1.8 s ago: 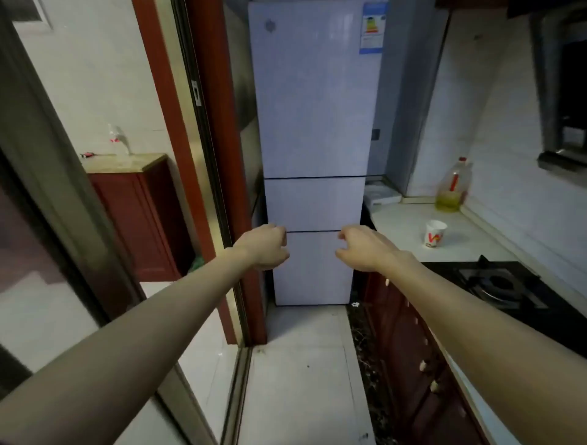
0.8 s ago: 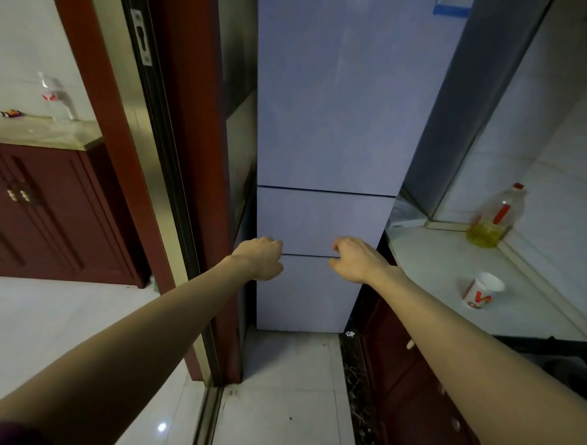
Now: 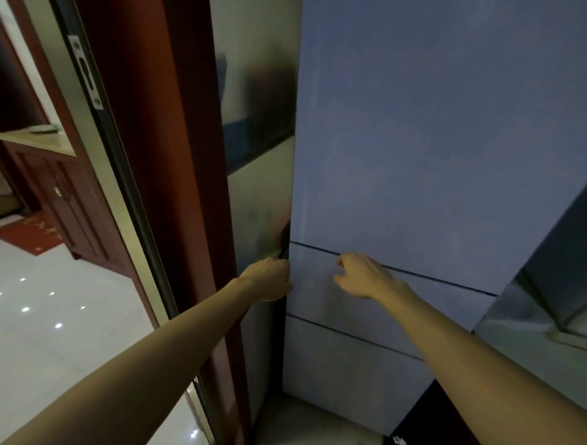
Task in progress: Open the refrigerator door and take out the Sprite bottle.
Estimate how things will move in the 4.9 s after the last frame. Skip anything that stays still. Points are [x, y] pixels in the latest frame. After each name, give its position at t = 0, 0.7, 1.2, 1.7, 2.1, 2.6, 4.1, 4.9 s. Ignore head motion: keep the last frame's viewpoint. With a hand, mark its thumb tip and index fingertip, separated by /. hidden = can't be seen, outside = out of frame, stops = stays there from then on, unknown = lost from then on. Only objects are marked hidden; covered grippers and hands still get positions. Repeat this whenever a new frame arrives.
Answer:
upper refrigerator door: [427, 110] [385, 104] [389, 113] [403, 128] [467, 143] [490, 132] outside outside
left hand: [287, 280]/[281, 282] [296, 247]/[296, 244] [292, 256]/[293, 252] [282, 268]/[290, 260] [278, 333]/[297, 330] [304, 326]/[318, 319] [554, 170]/outside outside
right hand: [338, 274]/[343, 267] [289, 172]/[291, 168] [303, 190]/[301, 175] [280, 212]/[280, 197] [301, 273]/[302, 262] [314, 320]/[328, 325] outside unknown

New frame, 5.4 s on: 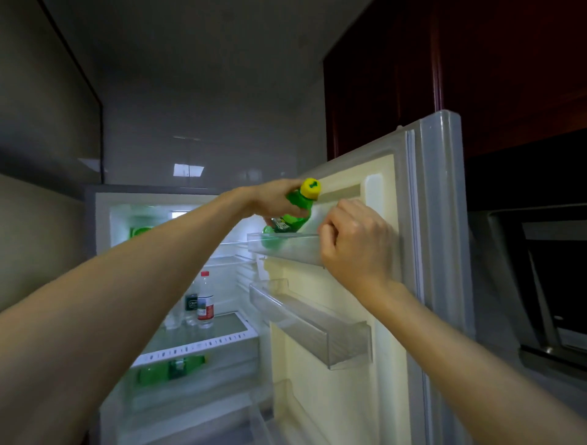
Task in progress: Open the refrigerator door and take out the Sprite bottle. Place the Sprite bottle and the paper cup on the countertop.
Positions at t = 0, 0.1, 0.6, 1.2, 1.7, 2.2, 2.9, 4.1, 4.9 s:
upper refrigerator door: [362, 298] [362, 298] [327, 283] [222, 310] [194, 306] [189, 304] [185, 312] [185, 312] hidden
green Sprite bottle: [291, 214] [280, 203] [165, 186] [25, 384] outside outside outside outside outside
yellow bottle cap: [311, 188] [279, 158] [101, 101] outside outside [70, 427] [172, 414] [406, 442] outside
left hand: [306, 213]/[314, 198] [291, 185]/[289, 173] [155, 131]/[149, 132] [20, 328]/[15, 323] [49, 432]/[38, 420] [102, 433]/[92, 432] [189, 433]/[179, 441] outside outside
right hand: [336, 221]/[334, 234] [334, 222]/[331, 235] [262, 226]/[263, 238] [126, 368]/[145, 366] [71, 400]/[61, 374] [130, 372]/[106, 359] [198, 398]/[188, 382] outside outside

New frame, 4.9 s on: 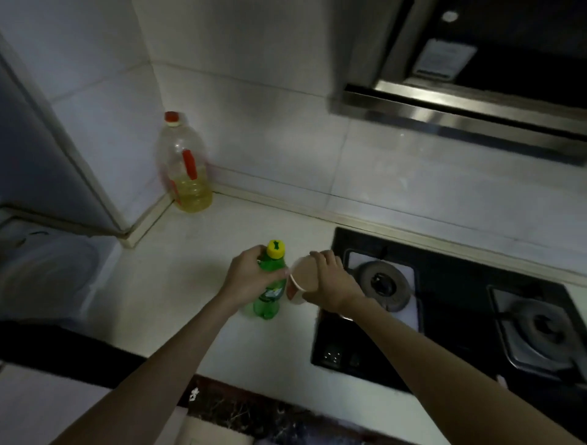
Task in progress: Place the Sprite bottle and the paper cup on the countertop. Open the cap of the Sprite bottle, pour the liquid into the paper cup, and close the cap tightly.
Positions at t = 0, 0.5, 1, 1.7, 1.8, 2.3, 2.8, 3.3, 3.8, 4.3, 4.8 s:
green Sprite bottle: [270, 284] [544, 376] outside outside outside outside outside outside outside outside outside
yellow bottle cap: [276, 249] [574, 329] outside outside outside outside outside outside hidden hidden hidden
white and red paper cup: [304, 280] [586, 392] outside outside outside outside outside stops
left hand: [292, 271]/[280, 259] outside/[564, 342] outside outside outside outside outside outside outside outside outside
right hand: [305, 294]/[313, 251] outside outside outside outside outside outside outside outside outside outside

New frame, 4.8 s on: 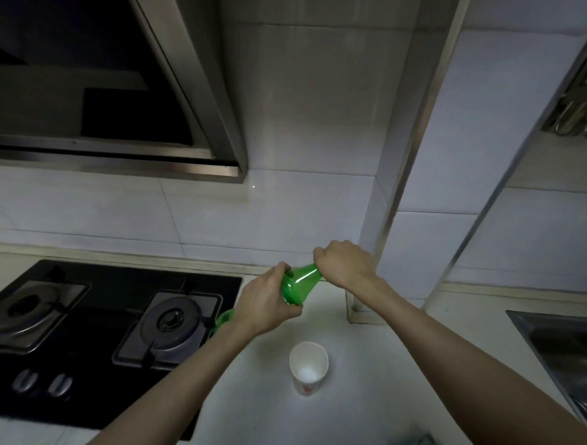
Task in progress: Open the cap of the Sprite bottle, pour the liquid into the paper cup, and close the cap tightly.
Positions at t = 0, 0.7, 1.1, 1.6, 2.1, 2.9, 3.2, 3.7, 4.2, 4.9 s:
green Sprite bottle: [268, 301] [273, 309] [268, 303] [265, 318] [260, 338] [240, 350] [238, 348] [232, 343] [235, 340] [267, 342]
yellow bottle cap: hidden hidden [328, 271] [321, 280] [318, 295] [331, 310] [333, 311] [330, 315] [331, 317] [319, 309]
left hand: [300, 303]/[290, 272] [306, 319]/[304, 286] [300, 313]/[293, 277] [298, 325]/[285, 290] [295, 347]/[283, 313] [268, 370]/[267, 333] [261, 366]/[265, 332] [253, 361]/[261, 329] [257, 356]/[264, 325] [293, 354]/[284, 320]
right hand: [323, 247]/[330, 265] [328, 248]/[341, 270] [320, 254]/[328, 264] [316, 269]/[322, 288] [314, 304]/[312, 295] [327, 316]/[324, 308] [328, 318]/[325, 311] [326, 322]/[322, 314] [325, 324]/[323, 316] [318, 317]/[315, 302]

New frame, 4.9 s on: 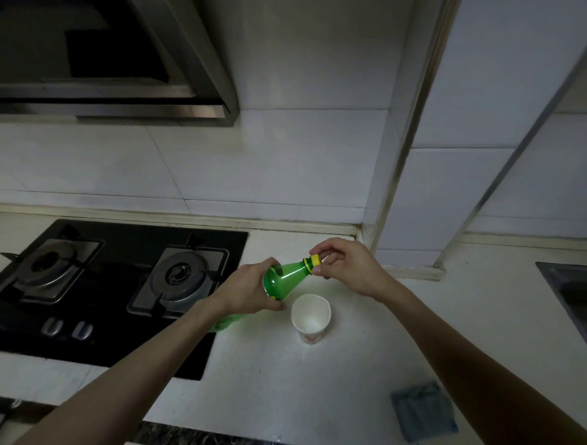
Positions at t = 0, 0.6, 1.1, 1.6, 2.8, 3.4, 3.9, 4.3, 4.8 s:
green Sprite bottle: [261, 295] [264, 296] [275, 290] [293, 273] [286, 269] [288, 269] [282, 264] [238, 271] outside
yellow bottle cap: [316, 261] [324, 256] [335, 251] hidden [340, 212] [335, 213] [286, 205] [249, 199] outside
left hand: [288, 307]/[281, 273] [295, 307]/[294, 282] [311, 299]/[304, 271] [328, 284]/[321, 246] [320, 278]/[320, 236] [320, 276]/[315, 234] [315, 269]/[302, 237] [271, 261]/[247, 237] outside
right hand: [314, 270]/[311, 254] [308, 232]/[334, 265] [322, 233]/[354, 257] [349, 213]/[367, 244] [320, 198]/[352, 226] [321, 199]/[354, 225] [332, 200]/[345, 226] [256, 209]/[259, 215] outside

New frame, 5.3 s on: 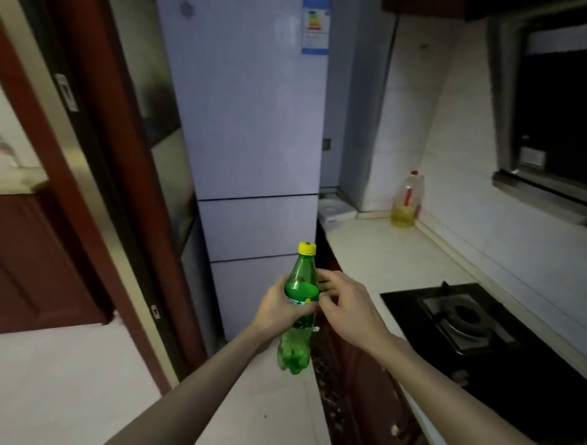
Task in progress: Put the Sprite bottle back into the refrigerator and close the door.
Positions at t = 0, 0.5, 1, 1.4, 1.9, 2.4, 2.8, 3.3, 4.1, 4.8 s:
upper refrigerator door: [252, 96] [252, 96] [252, 96] [252, 96] [235, 108] [226, 122] [231, 124] [267, 118] [335, 115] [340, 105]
green Sprite bottle: [299, 312] [223, 270] [214, 221] [201, 197] [192, 193] [196, 199] [187, 207] [210, 213] [247, 129] outside
yellow bottle cap: [307, 249] [222, 222] [205, 185] [189, 168] [176, 165] [175, 171] [180, 178] [211, 180] [249, 88] outside
left hand: [321, 306]/[306, 282] [239, 257]/[223, 253] [225, 207]/[211, 210] [207, 191]/[204, 185] [199, 179]/[188, 183] [202, 185]/[190, 189] [198, 199]/[184, 197] [224, 207]/[211, 201] [258, 123]/[246, 112] outside
right hand: [323, 295]/[310, 271] [237, 250]/[231, 237] [220, 204]/[216, 197] [200, 178]/[199, 178] [190, 165]/[192, 163] [189, 169]/[189, 165] [196, 195]/[196, 186] [225, 198]/[232, 200] [264, 122]/[266, 91] [295, 43]/[297, 6]

